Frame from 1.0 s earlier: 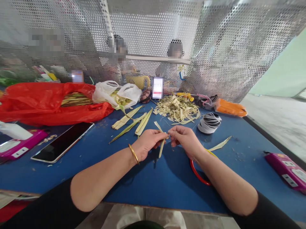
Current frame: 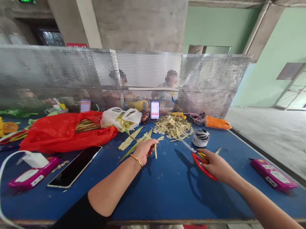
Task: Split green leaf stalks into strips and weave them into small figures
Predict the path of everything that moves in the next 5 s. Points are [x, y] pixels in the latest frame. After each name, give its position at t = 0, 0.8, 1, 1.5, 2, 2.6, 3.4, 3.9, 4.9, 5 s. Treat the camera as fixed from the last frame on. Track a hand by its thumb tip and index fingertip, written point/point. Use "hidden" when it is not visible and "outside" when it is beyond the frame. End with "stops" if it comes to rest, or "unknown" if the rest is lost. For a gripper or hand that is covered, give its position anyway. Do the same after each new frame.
scissors with red and yellow handles: [198, 158] [180, 144] [179, 144] [180, 145] [178, 147] [180, 142] [181, 146] stops
small woven leaf figure: [156, 143] [155, 135] [154, 134] [160, 139] [159, 139] [157, 137] [159, 140] [159, 140] [161, 141] [162, 141]
left hand: [159, 141]/[157, 144] [158, 132]/[156, 135] [157, 131]/[155, 135] [163, 135]/[161, 139] [162, 135]/[161, 139] [159, 132]/[158, 135] [160, 134]/[160, 137] [159, 135]/[160, 138] [164, 136]/[163, 139] [165, 136]/[164, 139]
right hand: [201, 164]/[195, 151] [177, 145]/[172, 149] [174, 147]/[172, 154] [172, 145]/[175, 154] [170, 151]/[176, 156] [177, 138]/[175, 146] [175, 139]/[174, 147] [175, 140]/[173, 148] [174, 142]/[176, 148] [175, 141]/[176, 147]

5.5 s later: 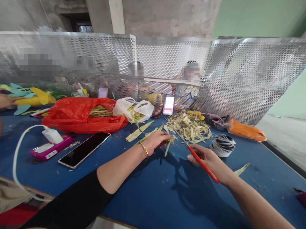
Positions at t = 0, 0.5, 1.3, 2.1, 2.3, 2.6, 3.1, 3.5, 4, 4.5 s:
scissors with red and yellow handles: [197, 157] [194, 158] [198, 151] [192, 158] [192, 158] [193, 158] [193, 159] [192, 159] [193, 159] [199, 156]
small woven leaf figure: [170, 141] [169, 143] [166, 136] [167, 133] [167, 133] [168, 136] stops
left hand: [174, 136]/[171, 139] [175, 139]/[174, 143] [169, 133]/[170, 135] [165, 130]/[165, 130] [165, 129]/[166, 130] [168, 132]/[168, 132] [167, 131]/[168, 131] [166, 130]/[168, 131] [167, 130]/[168, 131] [163, 126]/[167, 132]
right hand: [185, 160]/[185, 152] [183, 159]/[185, 161] [190, 149]/[189, 153] [183, 159]/[183, 154] [183, 160]/[182, 152] [184, 159]/[182, 152] [183, 159]/[182, 158] [182, 161]/[182, 154] [184, 158]/[183, 158] [187, 152]/[187, 151]

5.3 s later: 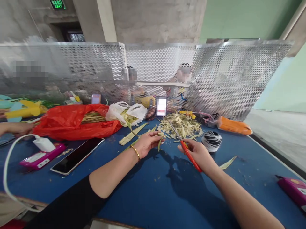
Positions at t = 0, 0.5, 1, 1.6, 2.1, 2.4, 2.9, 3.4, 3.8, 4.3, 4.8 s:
scissors with red and yellow handles: [186, 151] [184, 150] [184, 151] [184, 155] [184, 155] [184, 156] [184, 155] [184, 155] [187, 150] [189, 145] [192, 143]
small woven leaf figure: [160, 139] [161, 135] [162, 137] [161, 140] [160, 140] [160, 141] [160, 140] [160, 141] [161, 140] [164, 146] [170, 135]
left hand: [164, 137]/[162, 134] [164, 133]/[162, 135] [164, 135]/[165, 137] [163, 139]/[167, 140] [164, 138]/[166, 140] [164, 139]/[166, 141] [164, 137]/[163, 140] [164, 139]/[166, 142] [164, 135]/[166, 139] [168, 150]/[166, 150] [175, 126]/[172, 127]
right hand: [177, 148]/[179, 146] [175, 152]/[176, 144] [176, 154]/[175, 147] [177, 158]/[177, 147] [179, 156]/[178, 145] [178, 158]/[176, 151] [180, 157]/[178, 145] [177, 157]/[176, 153] [179, 148]/[181, 145] [181, 144]/[183, 142] [186, 139]/[186, 137]

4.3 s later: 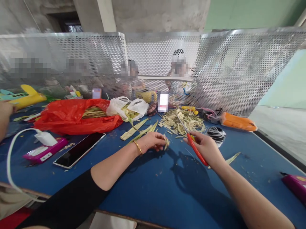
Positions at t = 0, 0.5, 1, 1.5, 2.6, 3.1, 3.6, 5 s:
scissors with red and yellow handles: [191, 141] [200, 140] [193, 143] [191, 144] [186, 148] [189, 147] [190, 162] [182, 157]
small woven leaf figure: [166, 141] [172, 131] [144, 136] [146, 135] hidden hidden hidden hidden
left hand: [170, 146]/[168, 146] [177, 122]/[175, 122] [147, 132]/[147, 131] [149, 131]/[150, 129] unknown
right hand: [183, 139]/[185, 138] [188, 135]/[189, 133] [187, 135]/[190, 131] [187, 135]/[191, 131] [182, 141]/[185, 136] [183, 140]/[187, 135] [178, 145]/[181, 139] [179, 148]/[182, 143]

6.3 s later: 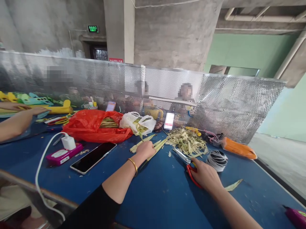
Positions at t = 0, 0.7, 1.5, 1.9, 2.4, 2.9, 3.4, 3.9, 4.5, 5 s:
wide pale leaf piece: [157, 148] [177, 147] [186, 157] [179, 161] stops
long tapered green leaf: [156, 144] [156, 144] [156, 144] [156, 144] [156, 144] [156, 153] [173, 163] [172, 163] [175, 160] [175, 159]
thin green leaf strip: [151, 157] [167, 163] [167, 161] [173, 162] [171, 155] hidden hidden hidden hidden hidden
left hand: [154, 149]/[154, 151] [172, 153]/[171, 154] [165, 141]/[164, 146] [167, 144]/[168, 148] [166, 143]/[167, 148] [157, 154]/[157, 153] [178, 156]/[175, 161] [178, 154]/[175, 162] [179, 160]/[177, 164] [176, 156]/[173, 159]
right hand: [191, 166]/[191, 161] [173, 147]/[172, 151] [182, 148]/[182, 153] [174, 155]/[173, 159] [172, 159]/[173, 166] [190, 146]/[193, 139] [177, 151]/[179, 156] [177, 152]/[178, 157] [182, 154]/[181, 151] [176, 156]/[177, 157]

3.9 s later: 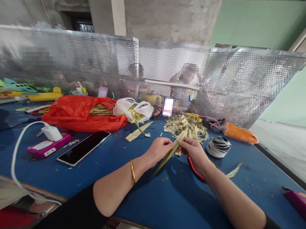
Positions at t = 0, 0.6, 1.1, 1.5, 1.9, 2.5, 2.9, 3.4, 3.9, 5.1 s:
long tapered green leaf: [171, 153] [175, 149] [175, 148] [173, 148] [174, 148] [175, 148] [175, 149] [177, 141] [178, 132] [172, 146]
left hand: [179, 143]/[174, 151] [179, 149]/[176, 153] [176, 145]/[173, 147] [174, 142]/[172, 144] [175, 140]/[171, 143] [179, 140]/[178, 146] [178, 140]/[176, 145] [166, 136]/[165, 140] [160, 133]/[159, 136] [175, 139]/[174, 144]
right hand: [177, 141]/[178, 146] [183, 142]/[181, 139] [176, 144]/[177, 145] [178, 143]/[178, 141] [172, 143]/[178, 150] [174, 143]/[175, 148] [175, 142]/[177, 147] [186, 136]/[186, 140] [196, 133]/[195, 137] [170, 148]/[175, 153]

